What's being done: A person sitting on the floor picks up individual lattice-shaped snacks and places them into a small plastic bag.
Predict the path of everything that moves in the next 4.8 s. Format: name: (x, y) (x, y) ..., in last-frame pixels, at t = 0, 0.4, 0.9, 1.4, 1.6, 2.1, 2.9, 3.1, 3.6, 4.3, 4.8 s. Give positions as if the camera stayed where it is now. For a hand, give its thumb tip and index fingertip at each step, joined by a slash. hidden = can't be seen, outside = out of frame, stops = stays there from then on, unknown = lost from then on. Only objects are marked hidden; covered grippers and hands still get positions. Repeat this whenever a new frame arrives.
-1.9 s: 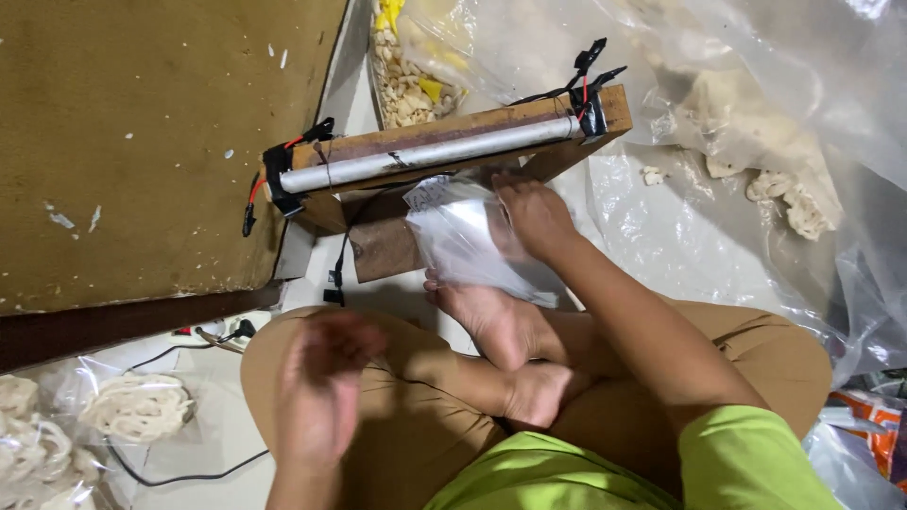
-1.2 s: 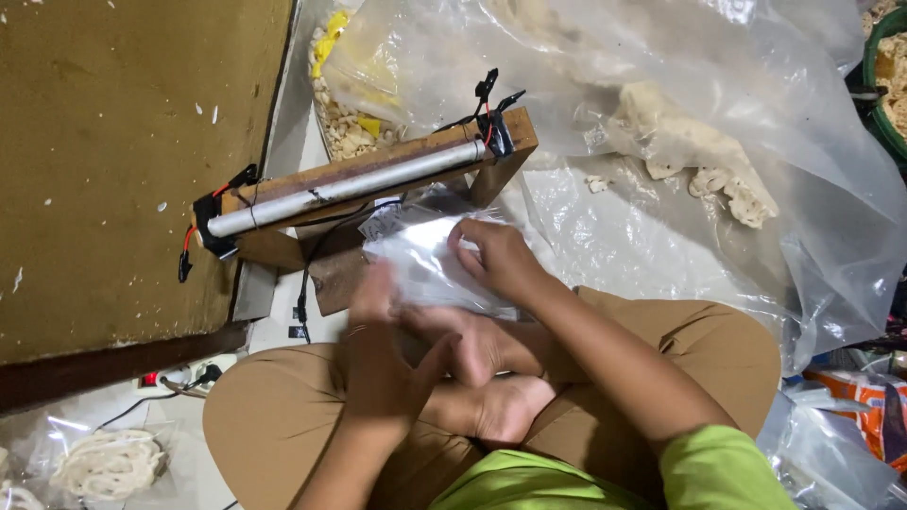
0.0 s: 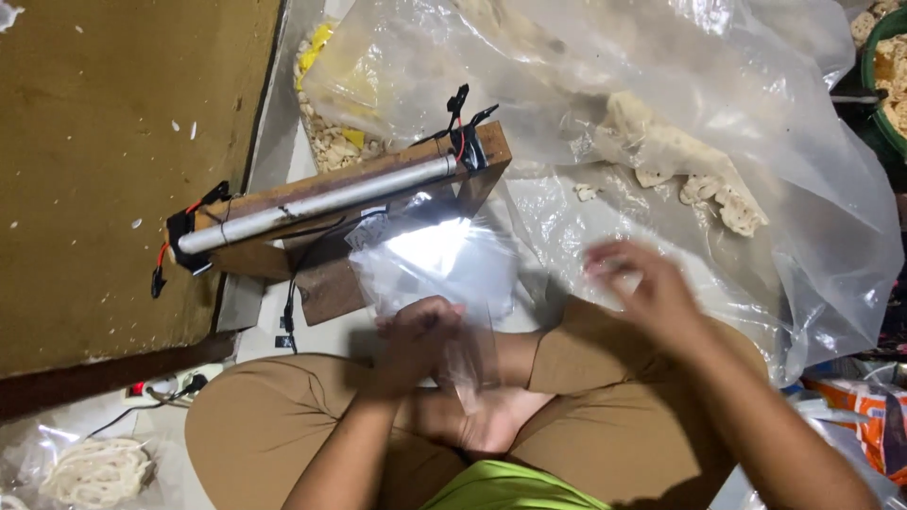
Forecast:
small clear plastic bag: (462, 354) (460, 364) (461, 361) (460, 352) (458, 354) (457, 361) (448, 359) (447, 360) (453, 358) (456, 347) (428, 310)
large translucent plastic sack: (666, 142) (666, 142) (609, 65) (616, 90) (624, 96) (645, 80) (615, 71) (619, 69) (623, 79) (674, 159) (674, 159)
round lattice cracker: hidden hidden hidden (602, 173) (585, 214) (585, 214) (585, 214) (585, 214) (585, 214) (585, 214) (584, 225)
left hand: (465, 312)/(459, 336) (442, 316)/(446, 328) (451, 317)/(439, 328) (453, 310)/(442, 322) (453, 307)/(446, 321) (450, 310)/(446, 322) (439, 304)/(435, 316) (438, 305)/(435, 317) (440, 304)/(437, 318) (445, 302)/(441, 317) (425, 284)/(417, 266)
right hand: (587, 279)/(584, 263) (604, 173)/(611, 140) (659, 50)/(679, 46) (593, 134)/(607, 139) (617, 153)/(621, 123) (752, 42)/(753, 42) outside outside outside (719, 102)/(703, 71) (580, 209)/(619, 165)

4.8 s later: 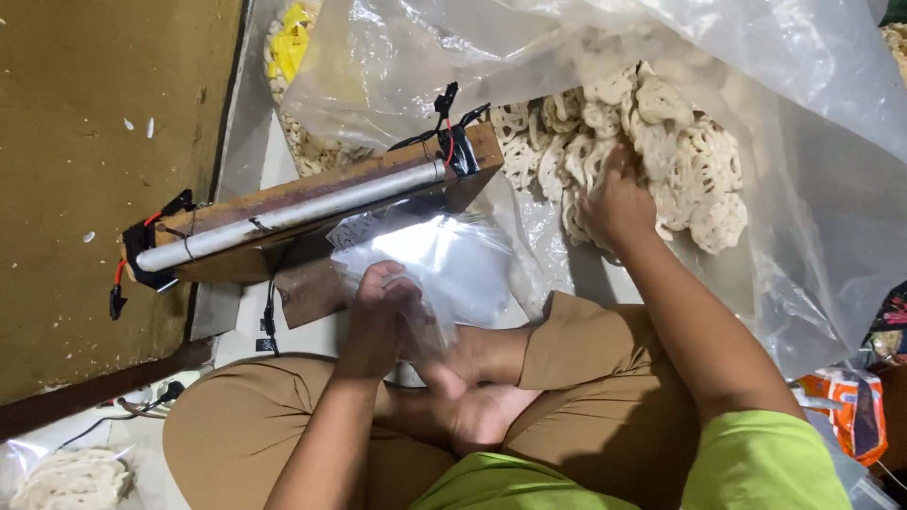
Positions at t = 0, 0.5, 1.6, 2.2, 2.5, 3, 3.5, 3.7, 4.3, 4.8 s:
small clear plastic bag: (422, 315) (486, 312) (482, 342) (490, 353) (481, 358) (486, 322) (481, 344) (474, 372) (450, 349) (457, 379)
round lattice cracker: (584, 215) (577, 280) (493, 337) (492, 351) (476, 372) (469, 337) (475, 363) (476, 398) (465, 345) (474, 373)
oval lattice cracker: hidden (587, 227) (587, 227) (587, 227) (587, 227) (613, 201) (488, 320) (472, 365) (449, 351) (458, 384)
left hand: (418, 288)/(409, 268) (481, 288)/(483, 278) (469, 345)/(459, 280) (501, 360)/(479, 343) (490, 372)/(475, 343) (472, 350)/(467, 304) (495, 350)/(481, 309) (498, 342)/(487, 306) (372, 357)/(366, 351) (403, 416)/(399, 390)
right hand: (579, 199)/(621, 152) (615, 310)/(630, 278) (514, 344)/(512, 325) (518, 354)/(522, 341) (566, 262)/(570, 230) (619, 214)/(662, 170) (521, 305)/(517, 294) (492, 314)/(499, 317) (524, 343)/(513, 333) (506, 368)/(519, 372)

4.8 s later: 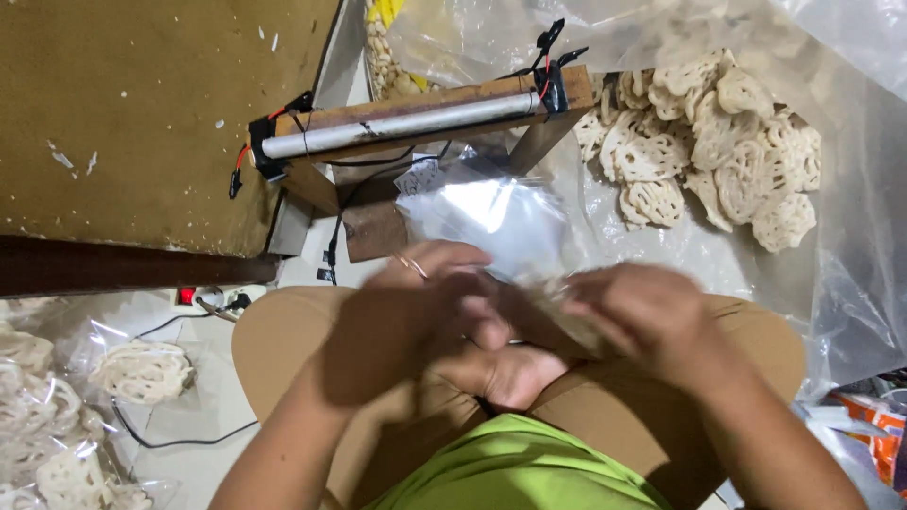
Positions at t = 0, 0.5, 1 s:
small clear plastic bag: (531, 300) (498, 284) (494, 263)
round lattice cracker: (541, 305) (496, 289) (490, 267)
oval lattice cracker: (541, 295) (497, 279) (493, 257)
left hand: (482, 320)/(485, 293) (461, 309)/(480, 299) (442, 275)/(462, 264)
right hand: (574, 303)/(586, 309) (524, 312)/(539, 303) (565, 256)/(556, 265)

